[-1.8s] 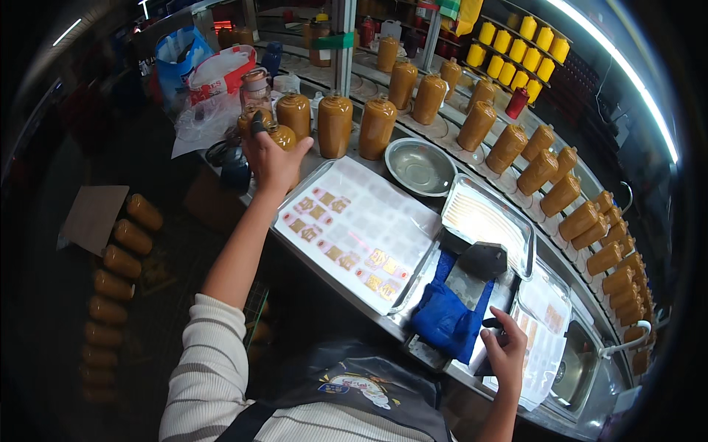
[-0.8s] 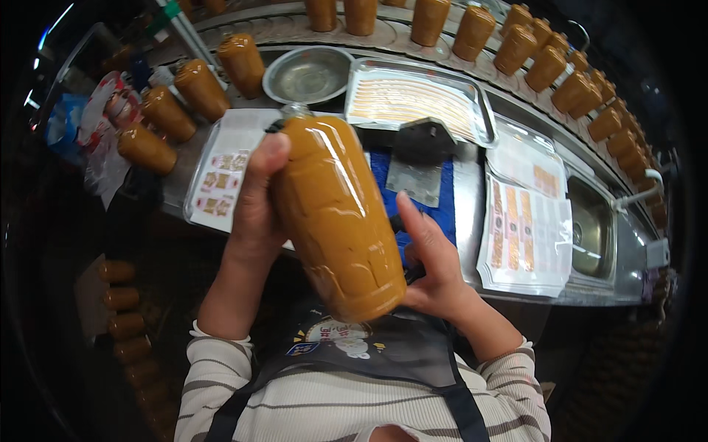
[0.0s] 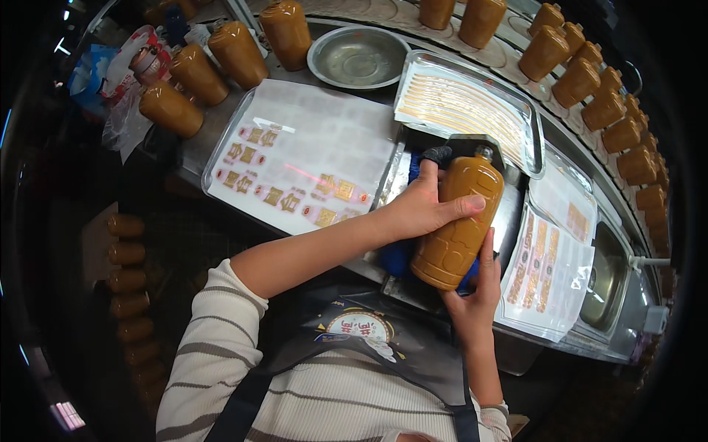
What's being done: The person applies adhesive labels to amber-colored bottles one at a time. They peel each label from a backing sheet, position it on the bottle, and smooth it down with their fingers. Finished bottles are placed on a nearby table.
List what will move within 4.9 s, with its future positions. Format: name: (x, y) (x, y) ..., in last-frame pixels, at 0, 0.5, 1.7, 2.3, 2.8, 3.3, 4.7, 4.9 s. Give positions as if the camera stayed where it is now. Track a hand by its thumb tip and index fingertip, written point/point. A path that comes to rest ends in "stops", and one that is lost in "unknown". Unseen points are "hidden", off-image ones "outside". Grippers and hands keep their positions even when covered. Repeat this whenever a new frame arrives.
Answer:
gold character label with red logo: (261, 136) (280, 133) (312, 96) (351, 71) (456, 217) (465, 214) stops
left hand: (471, 202)/(444, 165) (278, 145)/(273, 142) (306, 83)/(302, 70) (347, 52)/(342, 46) (447, 189)/(467, 151) (485, 176)/(484, 164) (481, 176)/(488, 156) (483, 174)/(481, 159)
right hand: (442, 282)/(490, 230) (450, 284)/(497, 236) (444, 285)/(492, 234) (443, 293)/(485, 239) (446, 290)/(483, 235) (473, 240)/(495, 204) stops

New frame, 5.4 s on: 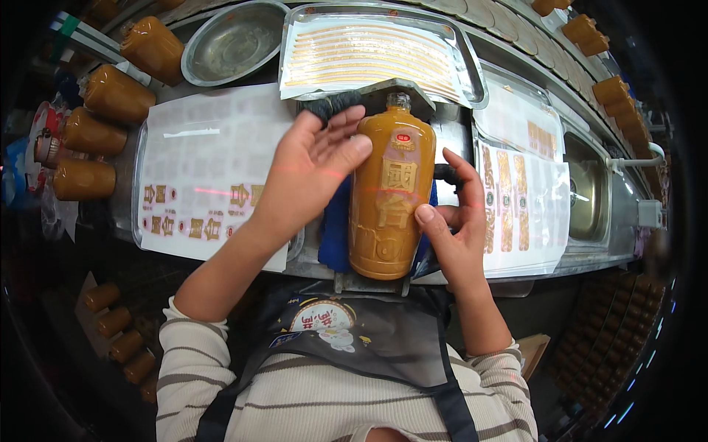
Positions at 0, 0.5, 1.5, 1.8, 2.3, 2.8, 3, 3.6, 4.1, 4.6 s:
dark blue scraper card: (425, 256) (423, 248) (434, 205) (429, 212) (430, 211) (427, 212) (426, 213) (422, 213) (431, 206) (433, 207)
left hand: (366, 140)/(354, 108) (393, 184)/(364, 125) (388, 132)/(370, 111) (400, 141)/(374, 115) (402, 141)/(376, 117) (393, 136)/(376, 116) (392, 163)/(369, 126) (396, 153)/(374, 120) (398, 139)/(379, 115) (405, 131)/(390, 106)
right hand: (416, 209)/(444, 154) (402, 206)/(410, 147) (423, 137)/(421, 122) (411, 152)/(419, 119) (418, 154)/(421, 124) (416, 148)/(421, 124) (414, 147)/(421, 125) (405, 146)/(418, 126) (421, 137)/(420, 122) (424, 136)/(418, 121)

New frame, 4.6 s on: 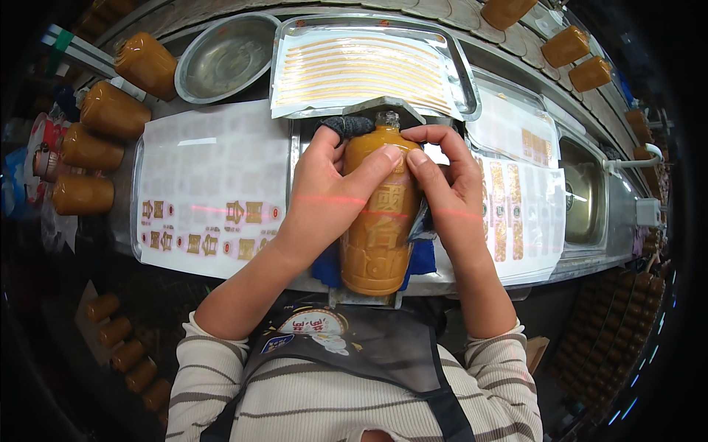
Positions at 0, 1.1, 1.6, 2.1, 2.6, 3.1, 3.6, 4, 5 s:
dark blue scraper card: (421, 223) (412, 281) (411, 282) (413, 260) (413, 252) (417, 249) (413, 257) (413, 273) (414, 272)
left hand: (391, 149)/(378, 123) (380, 235)/(351, 177) (381, 238)/(351, 171) (379, 199)/(351, 142) (378, 186)/(354, 135) (381, 186)/(357, 134) (386, 194)/(358, 144) (386, 224)/(354, 190) (375, 216)/(355, 177)
right hand: (412, 153)/(407, 136) (395, 233)/(429, 162) (393, 231)/(428, 160) (403, 197)/(428, 157) (404, 184)/(426, 154) (411, 181)/(430, 152) (402, 191)/(427, 153) (404, 211)/(427, 157) (410, 211)/(427, 160)

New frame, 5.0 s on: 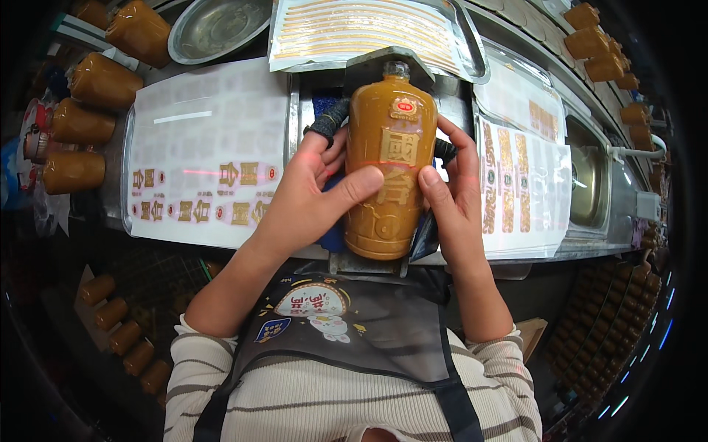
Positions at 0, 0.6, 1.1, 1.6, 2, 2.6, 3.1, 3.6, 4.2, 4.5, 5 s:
dark blue scraper card: (424, 236) (425, 229) (419, 228) (423, 212) (431, 216) (427, 210) (428, 208) (427, 196) (429, 253) (424, 244) (425, 247)
left hand: (383, 171)/(359, 134) (389, 173)/(358, 123) (398, 144)/(367, 116) (392, 138)/(362, 92) (380, 127)/(364, 92) (399, 128)/(371, 105) (415, 123)/(375, 100) (399, 106)/(369, 92) (389, 193)/(354, 144) (382, 177)/(354, 134) (372, 175)/(355, 128)
right hand: (420, 168)/(436, 118) (419, 160)/(438, 115) (408, 148)/(436, 116) (413, 132)/(434, 113) (420, 142)/(438, 113) (412, 140)/(433, 112) (421, 135)/(434, 112) (412, 112)/(432, 95) (409, 190)/(434, 139) (409, 176)/(432, 135) (409, 182)/(433, 136)

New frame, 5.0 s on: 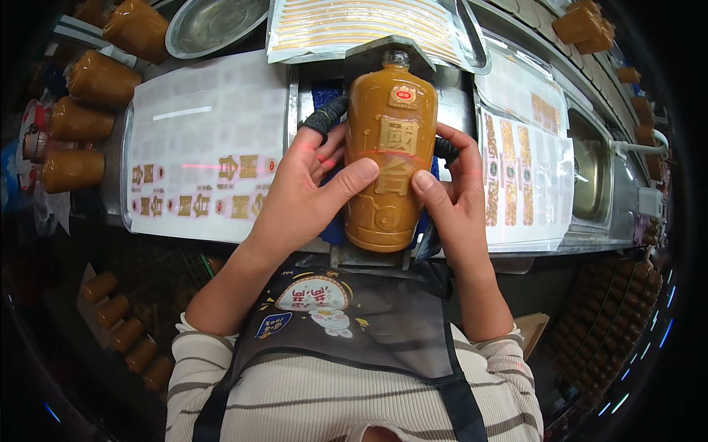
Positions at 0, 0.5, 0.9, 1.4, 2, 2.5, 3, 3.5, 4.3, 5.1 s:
dark blue scraper card: (427, 240) (429, 239) (455, 172) (444, 130) (381, 241) (455, 196) (456, 204) (437, 207) (434, 206) (456, 128)
left hand: (373, 166)/(355, 119) (382, 176)/(353, 121) (394, 189)/(353, 147) (399, 191)/(359, 138) (356, 169)/(340, 114) (387, 177)/(372, 119) (395, 229)/(393, 195) (357, 204)/(359, 168) (385, 147)/(350, 134) (387, 216)/(386, 185)
right hand: (411, 173)/(435, 128) (412, 173)/(432, 128) (449, 172)/(471, 133) (438, 122)/(451, 92) (397, 257)/(386, 244) (453, 178)/(473, 165) (455, 190)/(471, 177) (431, 193)/(448, 178) (428, 194)/(445, 179) (445, 128)/(452, 113)

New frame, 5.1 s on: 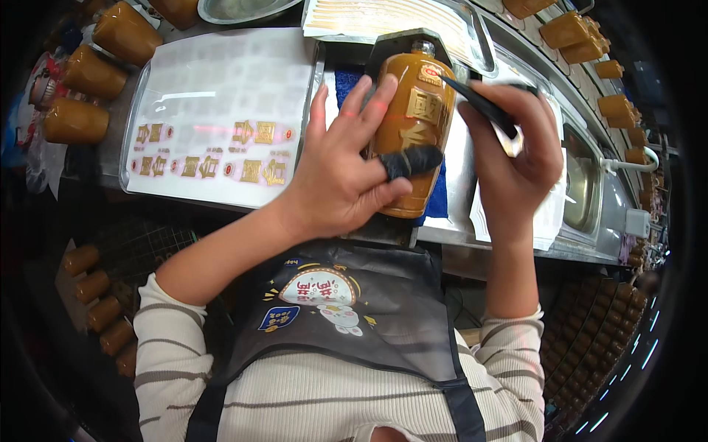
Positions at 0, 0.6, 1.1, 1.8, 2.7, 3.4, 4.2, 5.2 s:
dark blue scraper card: (481, 106) (437, 214) (453, 176) (556, 227) (563, 223) (572, 232) (574, 273) (460, 243)
gold strip label with green emblem: (528, 176) (528, 176) (528, 176) (528, 176) (528, 176) (553, 187) (525, 201) (408, 183)
left hand: (409, 187)/(407, 161) (417, 124)/(400, 85) (411, 143)/(402, 101) (319, 129)/(326, 88) (302, 116)/(306, 86) (306, 120)/(310, 85) (440, 197)/(430, 175) (349, 162)/(343, 144)
right hand: (470, 107)/(480, 91) (434, 208)/(448, 192) (449, 166)/(464, 155) (547, 198)/(570, 195) (554, 186)/(552, 196) (569, 201)/(571, 204) (569, 220)/(577, 219) (452, 187)/(456, 192)

